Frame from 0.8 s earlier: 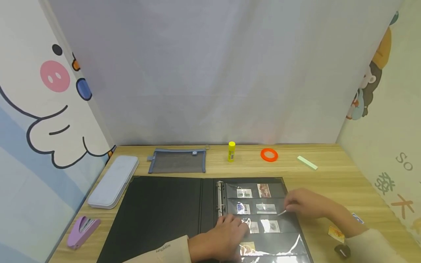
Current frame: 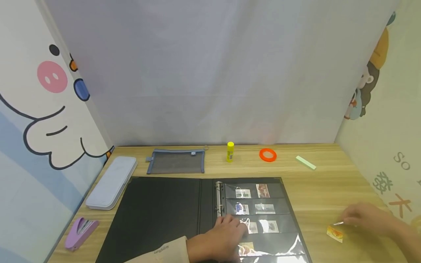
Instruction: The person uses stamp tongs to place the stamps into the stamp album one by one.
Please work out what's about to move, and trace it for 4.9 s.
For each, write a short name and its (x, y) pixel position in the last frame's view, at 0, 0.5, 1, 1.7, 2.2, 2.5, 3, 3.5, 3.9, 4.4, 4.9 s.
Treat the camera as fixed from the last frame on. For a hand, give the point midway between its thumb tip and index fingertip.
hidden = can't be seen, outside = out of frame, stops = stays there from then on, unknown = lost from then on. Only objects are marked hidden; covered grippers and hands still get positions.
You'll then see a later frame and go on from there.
metal stamp tongs: (339, 224) (342, 229) (335, 221) (285, 210) (273, 224) (275, 232) (276, 234) (322, 202) (353, 207) (366, 215) (362, 215)
orange and yellow stamp: (335, 234) (334, 236) (327, 229) (279, 219) (269, 235) (272, 244) (273, 248) stops
left hand: (238, 244) (239, 244) (238, 244) (239, 244) (238, 244) (238, 244) (238, 244) (242, 245) (241, 252) (243, 259) (244, 258)
right hand: (332, 216) (335, 222) (331, 215) (281, 202) (269, 214) (271, 222) (272, 222) (314, 196) (345, 201) (356, 209) (352, 209)

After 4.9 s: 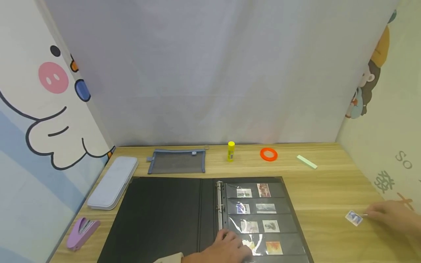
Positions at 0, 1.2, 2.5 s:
metal stamp tongs: (364, 215) (275, 225) (271, 246)
blue and white stamp: (354, 218) (270, 235) hidden
right hand: (354, 209) (270, 217) (268, 234)

